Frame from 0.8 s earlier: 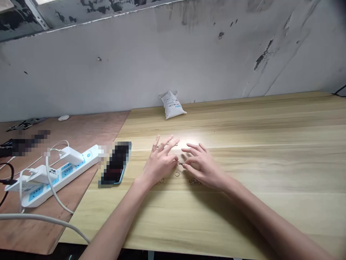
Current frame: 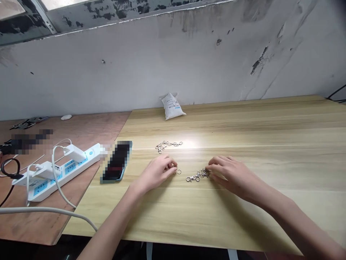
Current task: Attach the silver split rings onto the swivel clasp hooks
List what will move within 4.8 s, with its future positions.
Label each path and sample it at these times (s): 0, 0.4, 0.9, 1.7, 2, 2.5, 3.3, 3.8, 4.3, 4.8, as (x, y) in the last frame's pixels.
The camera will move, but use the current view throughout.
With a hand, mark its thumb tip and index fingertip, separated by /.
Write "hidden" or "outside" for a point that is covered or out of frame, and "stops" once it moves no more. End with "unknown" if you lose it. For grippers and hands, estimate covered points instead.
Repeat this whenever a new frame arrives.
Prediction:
silver swivel clasp: (207, 172) (203, 167) (191, 159) (185, 153) (185, 154) (185, 155) (185, 153) (184, 153) (184, 157) (184, 157)
left hand: (176, 168)/(177, 170) (181, 171)/(181, 173) (183, 156)/(182, 158) (178, 152)/(178, 152) (179, 153)/(179, 153) (179, 154)/(179, 156) (179, 154)/(179, 156) (179, 154)/(179, 156) (180, 155)/(180, 157) (182, 155)/(179, 158)
right hand: (214, 173)/(211, 176) (210, 163)/(211, 171) (195, 159)/(195, 163) (189, 153)/(188, 155) (189, 154)/(187, 156) (189, 154)/(188, 156) (189, 152)/(188, 154) (191, 153)/(188, 156) (188, 156)/(186, 159) (187, 157)/(185, 160)

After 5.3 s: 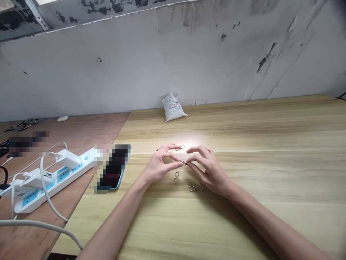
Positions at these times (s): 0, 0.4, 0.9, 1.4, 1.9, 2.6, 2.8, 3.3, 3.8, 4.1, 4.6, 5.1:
silver split ring: (177, 173) (177, 173) (177, 173) (177, 173) (178, 171) (179, 168) (179, 167) (181, 167) (181, 165) (182, 167) (183, 164) (185, 162)
silver swivel clasp: (193, 188) (193, 188) (193, 188) (193, 188) (193, 188) (194, 185) (192, 181) (188, 170) (186, 164) (186, 164) (186, 162) (187, 161)
left hand: (183, 164)/(182, 166) (177, 164)/(178, 171) (182, 162)/(182, 164) (178, 159)/(177, 162) (179, 175)/(179, 172) (181, 170)/(178, 171) (179, 166)/(179, 170) (180, 167)/(181, 169) (179, 165)/(181, 167) (180, 165)/(181, 168) (183, 171)/(186, 165) (184, 164)/(187, 164)
right hand: (190, 162)/(187, 164) (191, 163)/(189, 167) (192, 161)/(190, 162) (188, 160)/(187, 162) (196, 187)/(196, 184) (199, 185)/(194, 187) (199, 185)/(197, 191) (191, 172)/(190, 174) (191, 162)/(189, 165) (191, 162)/(187, 165) (191, 160)/(187, 162) (192, 159)/(188, 160)

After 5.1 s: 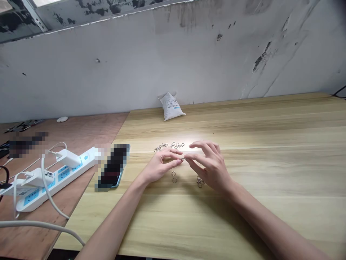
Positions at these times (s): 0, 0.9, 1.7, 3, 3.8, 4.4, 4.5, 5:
silver split ring: (174, 174) (174, 174) (174, 174) hidden hidden (178, 167) (180, 167) (180, 165)
silver swivel clasp: hidden hidden hidden (196, 174) (194, 172) (189, 171) (190, 168) (184, 160)
left hand: (182, 162)/(185, 162) (183, 162)/(182, 163) (181, 164)/(181, 165) (179, 170)/(179, 175) (179, 163)/(180, 161) (178, 165)/(179, 167) stops
right hand: (189, 157)/(185, 158) (184, 160)/(181, 158) (182, 164)/(178, 164) (201, 175)/(204, 181) (197, 169)/(195, 171) (196, 167)/(197, 175) (195, 168)/(194, 172) (186, 158)/(185, 166)

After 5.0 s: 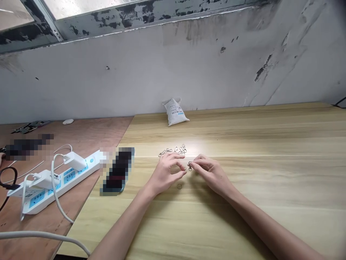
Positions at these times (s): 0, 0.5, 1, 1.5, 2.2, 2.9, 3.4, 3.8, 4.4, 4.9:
silver split ring: (180, 186) (180, 186) (180, 186) (180, 186) (180, 186) (180, 186) (180, 186) (184, 185) (192, 186) (191, 173)
silver swivel clasp: hidden hidden hidden hidden hidden hidden hidden (212, 184) (200, 183) (193, 172)
left hand: (186, 172)/(185, 172) (189, 174)/(188, 174) (189, 173)/(188, 174) (189, 172)/(187, 173) (188, 169)/(188, 171) (185, 168)/(183, 170) (175, 164)/(177, 157) (181, 184)/(181, 187) (190, 186)/(193, 185) (188, 174)/(190, 177)
right hand: (192, 163)/(190, 172) (192, 162)/(189, 169) (193, 161)/(188, 167) (188, 171)/(182, 162) (188, 170)/(182, 170) (188, 171)/(184, 172) (189, 161)/(186, 161) (217, 185)/(217, 187) (208, 180)/(206, 184) (195, 173)/(194, 176)

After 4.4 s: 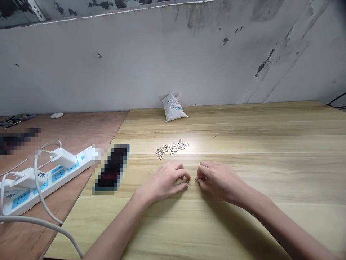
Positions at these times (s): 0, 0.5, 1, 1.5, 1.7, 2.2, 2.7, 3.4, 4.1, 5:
silver split ring: (189, 183) (188, 170) (181, 161) (184, 164) (184, 163) (184, 164) (183, 166) stops
silver swivel clasp: (197, 180) (190, 169) (189, 163) (188, 162) (188, 161) (188, 162) (187, 165) stops
left hand: (187, 184)/(190, 182) (185, 172)/(187, 174) (179, 162)/(180, 162) (181, 164)/(181, 166) (182, 165)/(182, 167) (183, 166)/(183, 167) (183, 165)/(181, 165) (185, 167)/(180, 167) (185, 173)/(187, 168) (184, 169)/(180, 168)
right hand: (205, 177)/(203, 181) (192, 170)/(192, 174) (195, 163)/(192, 164) (193, 162)/(189, 163) (194, 161)/(190, 162) (193, 162)/(190, 163) (192, 164)/(188, 166) (192, 165)/(187, 168) (194, 164)/(189, 166) (192, 166)/(187, 168)

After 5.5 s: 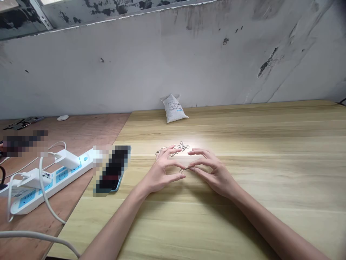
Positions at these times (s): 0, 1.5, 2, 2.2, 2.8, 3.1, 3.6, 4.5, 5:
silver split ring: (182, 170) (184, 169) (183, 167) (183, 166) (182, 167) (183, 166) (183, 164) stops
left hand: (184, 176)/(186, 171) (182, 173)/(182, 170) (182, 169)/(183, 166) (181, 167)/(182, 169) (180, 166)/(181, 168) (180, 165)/(179, 169) (182, 162)/(182, 164) (177, 163)/(175, 168) (179, 163)/(179, 164)

